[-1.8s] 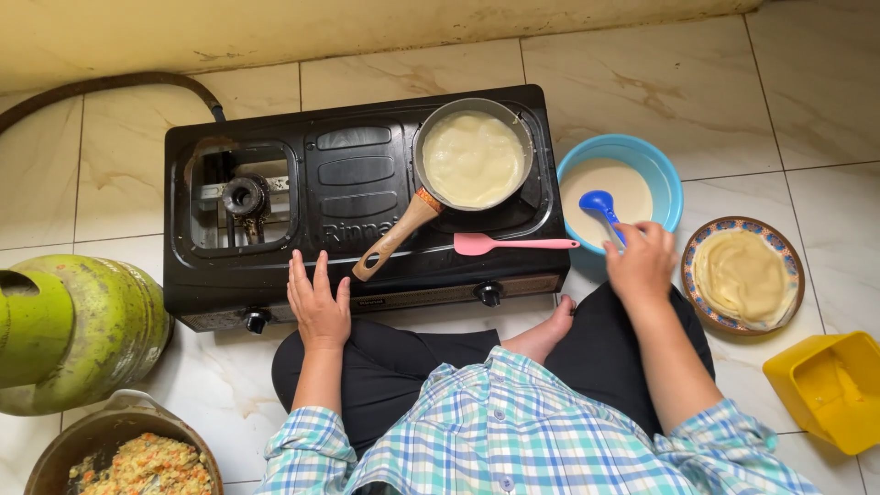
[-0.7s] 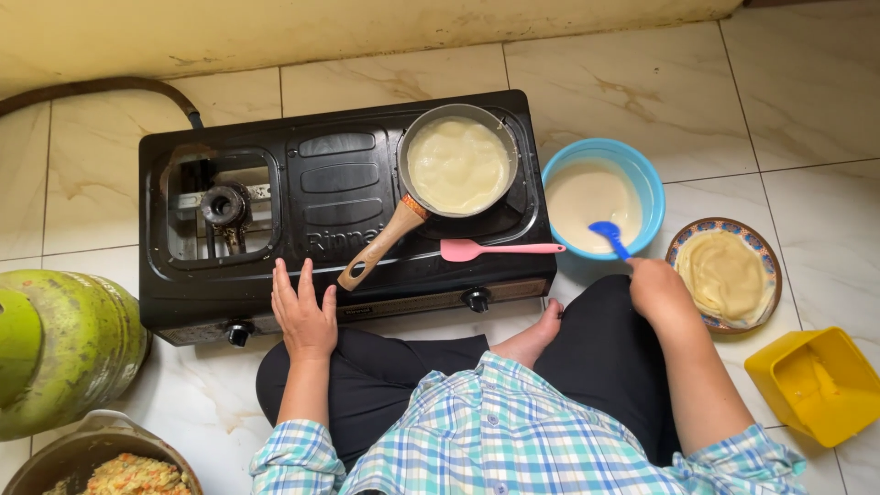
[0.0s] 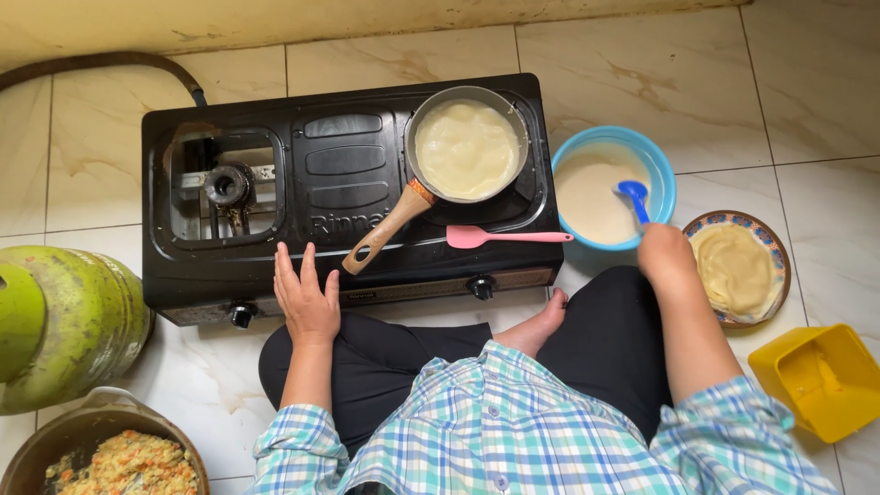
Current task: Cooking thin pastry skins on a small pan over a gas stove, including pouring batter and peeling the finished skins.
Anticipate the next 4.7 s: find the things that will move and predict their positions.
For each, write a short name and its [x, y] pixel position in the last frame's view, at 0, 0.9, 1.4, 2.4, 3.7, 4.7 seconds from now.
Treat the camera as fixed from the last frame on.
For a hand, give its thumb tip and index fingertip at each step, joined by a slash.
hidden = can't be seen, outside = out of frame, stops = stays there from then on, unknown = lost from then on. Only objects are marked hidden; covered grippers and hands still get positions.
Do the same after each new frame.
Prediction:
blue plastic ladle: [639, 206] [636, 219] [595, 187] [619, 187] [594, 234] [583, 215]
right hand: [654, 236]/[643, 239] [653, 248]/[642, 249] [608, 212]/[600, 212] [635, 218]/[624, 211] [624, 267]/[613, 257] [609, 246]/[598, 236]

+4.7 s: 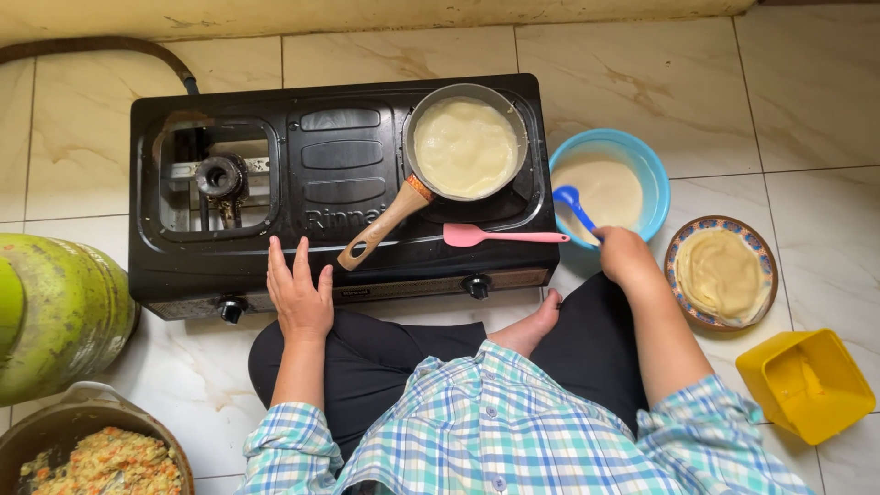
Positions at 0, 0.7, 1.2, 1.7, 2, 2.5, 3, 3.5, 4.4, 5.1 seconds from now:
small frying pan with wooden handle: [465, 143] [465, 143] [462, 142] [460, 146] [462, 145] [466, 145] [524, 100] [767, 159] [764, 261] [707, 127]
blue plastic ladle: [579, 213] [607, 216] stops
thin cooked pastry skin: [465, 147] [465, 147] [462, 147] [460, 150] [461, 151] [464, 146] [522, 107] [763, 158] [732, 298] [751, 268]
left hand: [331, 264]/[304, 237] [335, 259]/[312, 230] [381, 246]/[365, 233] [395, 248]/[391, 245] [393, 245]/[387, 245] [400, 262]/[398, 254] [448, 241]/[445, 237] [620, 243]/[620, 234] [655, 238]/[650, 239] [621, 221]/[610, 212]
right hand: [604, 244]/[593, 234] [628, 261]/[628, 240] [616, 254]/[630, 232] [617, 252]/[630, 231] [619, 252]/[631, 232] [621, 253]/[634, 232] [656, 251]/[679, 230] [818, 371]/outside [837, 421]/outside [806, 356]/[878, 349]

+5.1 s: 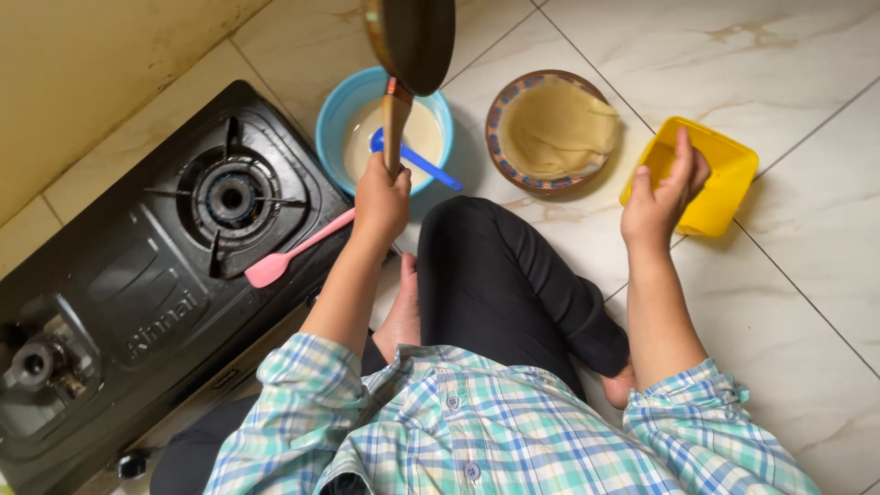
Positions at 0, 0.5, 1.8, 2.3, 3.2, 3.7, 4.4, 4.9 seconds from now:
small frying pan with wooden handle: [411, 34] [216, 121] [226, 178] [236, 175] [277, 164] [325, 160] [306, 121] [222, 100]
blue plastic ladle: [411, 157] [411, 146] [417, 143] [425, 129] [429, 73] [404, 72] [285, 89] [276, 105]
left hand: [409, 170]/[397, 167] [298, 259]/[288, 266] [292, 309]/[285, 312] [299, 306]/[292, 310] [325, 296]/[320, 297] [352, 282]/[349, 285] [345, 278]/[337, 276] [270, 282]/[267, 269]
right hand: [640, 171]/[680, 128] [452, 193]/[452, 159] [467, 147]/[457, 143] [484, 130]/[471, 122] [515, 58]/[493, 58] [490, 47]/[471, 49] [410, 111]/[360, 99] [389, 131]/[345, 125]

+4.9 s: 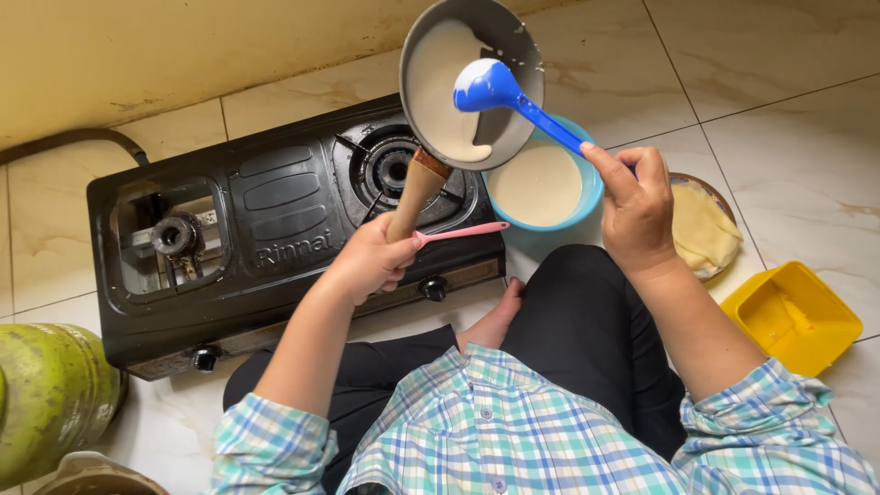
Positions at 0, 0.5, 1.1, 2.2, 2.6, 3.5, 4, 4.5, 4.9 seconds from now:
small frying pan with wooden handle: [470, 85] [461, 128] [503, 171] [336, 95] [346, 203] [486, 178] [465, 35] [370, 94] [350, 198]
blue plastic ladle: [527, 109] [538, 133] [593, 198] [577, 203] [575, 205] [583, 217] [575, 205] stops
left hand: [420, 242]/[418, 231] [392, 255]/[390, 250] [464, 308]/[453, 312] [256, 255]/[237, 262] [266, 348]/[252, 357] [419, 336]/[407, 339] [416, 219]/[403, 216] [266, 252]/[264, 239] [173, 300]/[148, 310]
right hand: [608, 168]/[578, 147] [600, 194]/[586, 174] [624, 241]/[618, 225] [610, 252]/[605, 233] stops

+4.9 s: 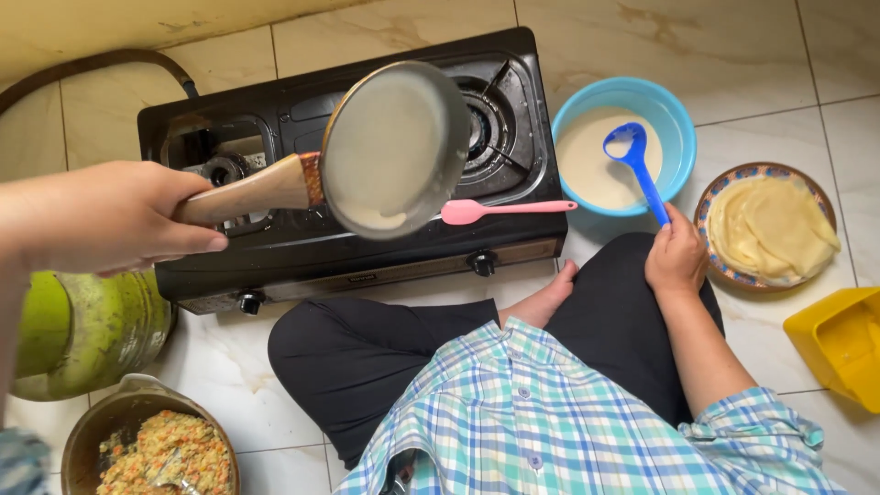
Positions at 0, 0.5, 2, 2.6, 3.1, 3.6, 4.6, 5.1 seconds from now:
small frying pan with wooden handle: [396, 150] [408, 230] [476, 34] [466, 119] [460, 114] [460, 110] [462, 71] [462, 71]
blue plastic ladle: [639, 168] [635, 170] [643, 168] [645, 169] [643, 169] [640, 181] [638, 160] [658, 124]
left hand: [210, 249]/[186, 257] [214, 290]/[183, 288] [453, 222]/[434, 226] [435, 250]/[420, 248] [402, 234]/[390, 228] [397, 239]/[386, 231] [367, 151]/[329, 126] [727, 174]/[764, 131]
right hand: [671, 229]/[668, 207] [667, 230]/[665, 208] [673, 226]/[670, 204] [674, 227]/[671, 204] [673, 229]/[671, 206] [666, 227]/[668, 206] [652, 228]/[668, 204] [790, 252]/[808, 236]

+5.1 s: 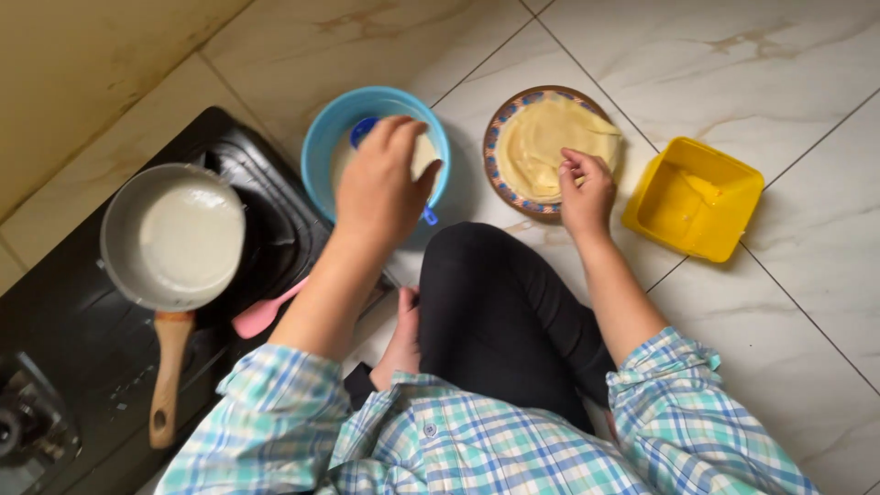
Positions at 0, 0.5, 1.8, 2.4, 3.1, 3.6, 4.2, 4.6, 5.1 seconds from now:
thin cooked pastry skin: [558, 143] [549, 168] [570, 126] [555, 151] [565, 153] [576, 125] [548, 151] [550, 161] [548, 144]
left hand: [434, 169]/[422, 128] [530, 152]/[531, 136] [535, 181]/[541, 152] [513, 162]/[502, 148] [540, 112]/[533, 121] [535, 89]/[529, 99] [496, 169]/[484, 158] [533, 168]/[532, 165] [541, 148]/[533, 157]
right hand: [562, 170]/[562, 151] [562, 118]/[571, 111] [622, 174]/[611, 166] [580, 185]/[580, 182] [597, 141]/[603, 147] [614, 126]/[622, 113] [618, 179]/[625, 176] [588, 159]/[593, 162] [561, 149]/[571, 145]

